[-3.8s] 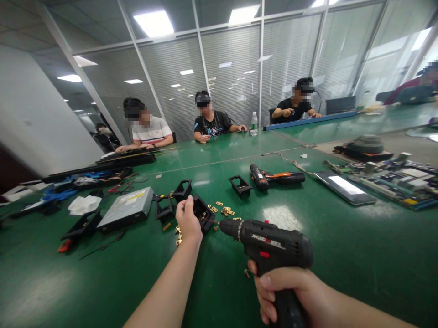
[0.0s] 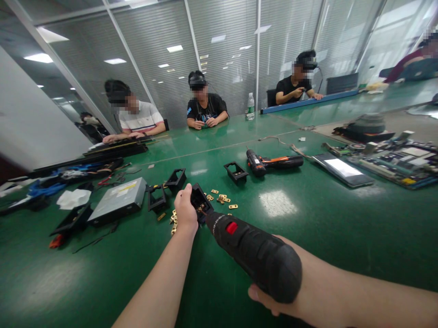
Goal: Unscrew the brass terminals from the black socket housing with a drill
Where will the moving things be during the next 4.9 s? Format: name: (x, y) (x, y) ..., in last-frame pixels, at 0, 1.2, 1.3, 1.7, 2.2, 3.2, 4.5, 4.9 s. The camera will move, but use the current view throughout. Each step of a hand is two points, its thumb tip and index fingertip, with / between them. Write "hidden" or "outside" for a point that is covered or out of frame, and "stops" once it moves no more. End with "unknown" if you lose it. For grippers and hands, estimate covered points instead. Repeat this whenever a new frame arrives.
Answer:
right hand: (252, 304)/(260, 289) (248, 308)/(253, 284) (250, 314)/(253, 282) (248, 297)/(249, 275) (253, 307)/(250, 280) (252, 303)/(248, 283) (255, 301)/(262, 286) (258, 309)/(261, 291)

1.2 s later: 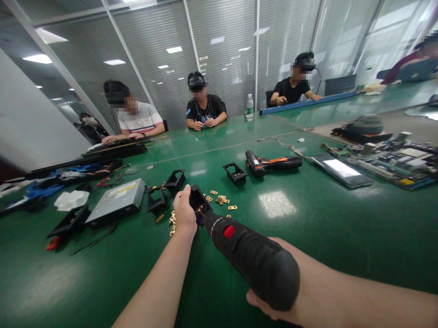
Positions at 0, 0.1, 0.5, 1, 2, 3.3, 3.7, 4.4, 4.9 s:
right hand: (247, 310)/(252, 286) (249, 316)/(252, 283) (247, 299)/(248, 276) (252, 309)/(249, 281) (251, 305)/(247, 285) (254, 303)/(260, 287) (257, 311)/(260, 292) (258, 311)/(261, 294) (250, 299)/(249, 280)

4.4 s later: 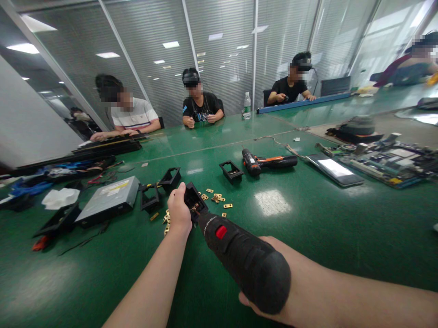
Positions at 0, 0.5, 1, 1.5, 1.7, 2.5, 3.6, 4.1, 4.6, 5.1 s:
right hand: (250, 309)/(253, 293) (243, 298)/(243, 279) (241, 299)/(247, 285) (239, 298)/(249, 288) (241, 299)/(249, 286) (245, 306)/(250, 294) (243, 305)/(250, 293) (240, 317)/(229, 272) unknown

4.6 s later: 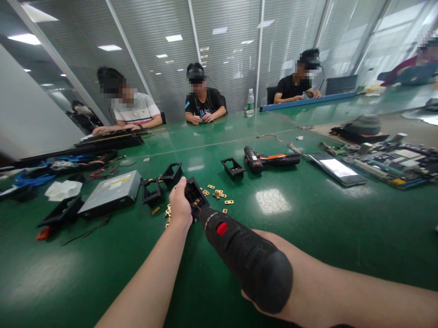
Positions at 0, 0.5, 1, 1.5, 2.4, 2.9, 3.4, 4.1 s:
black cordless drill with red switch: (244, 262) (245, 261) (243, 261) (243, 260) (244, 259) (245, 258) (247, 253) (247, 251)

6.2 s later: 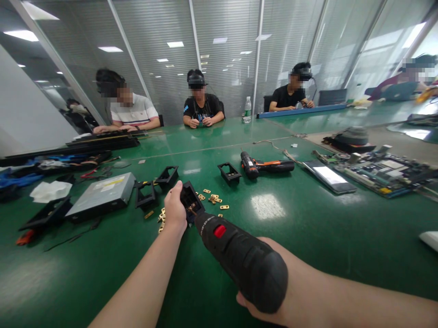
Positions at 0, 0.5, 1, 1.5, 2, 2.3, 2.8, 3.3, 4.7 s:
right hand: (246, 305)/(237, 270) (246, 299)/(239, 272) (245, 299)/(235, 274) (243, 299)/(242, 285) (247, 299)/(237, 264) (241, 300)/(232, 272) (238, 295)/(230, 271) (247, 303)/(234, 266) (235, 305)/(237, 295)

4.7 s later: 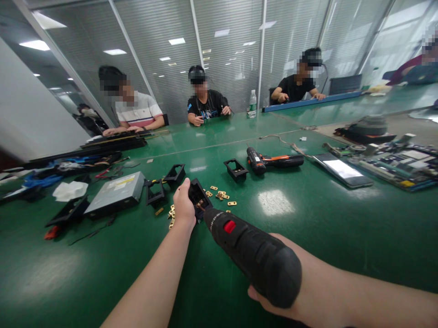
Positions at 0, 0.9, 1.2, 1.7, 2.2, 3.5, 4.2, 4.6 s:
right hand: (246, 298)/(248, 289) (250, 292)/(248, 281) (254, 292)/(245, 269) (252, 296)/(245, 281) unknown

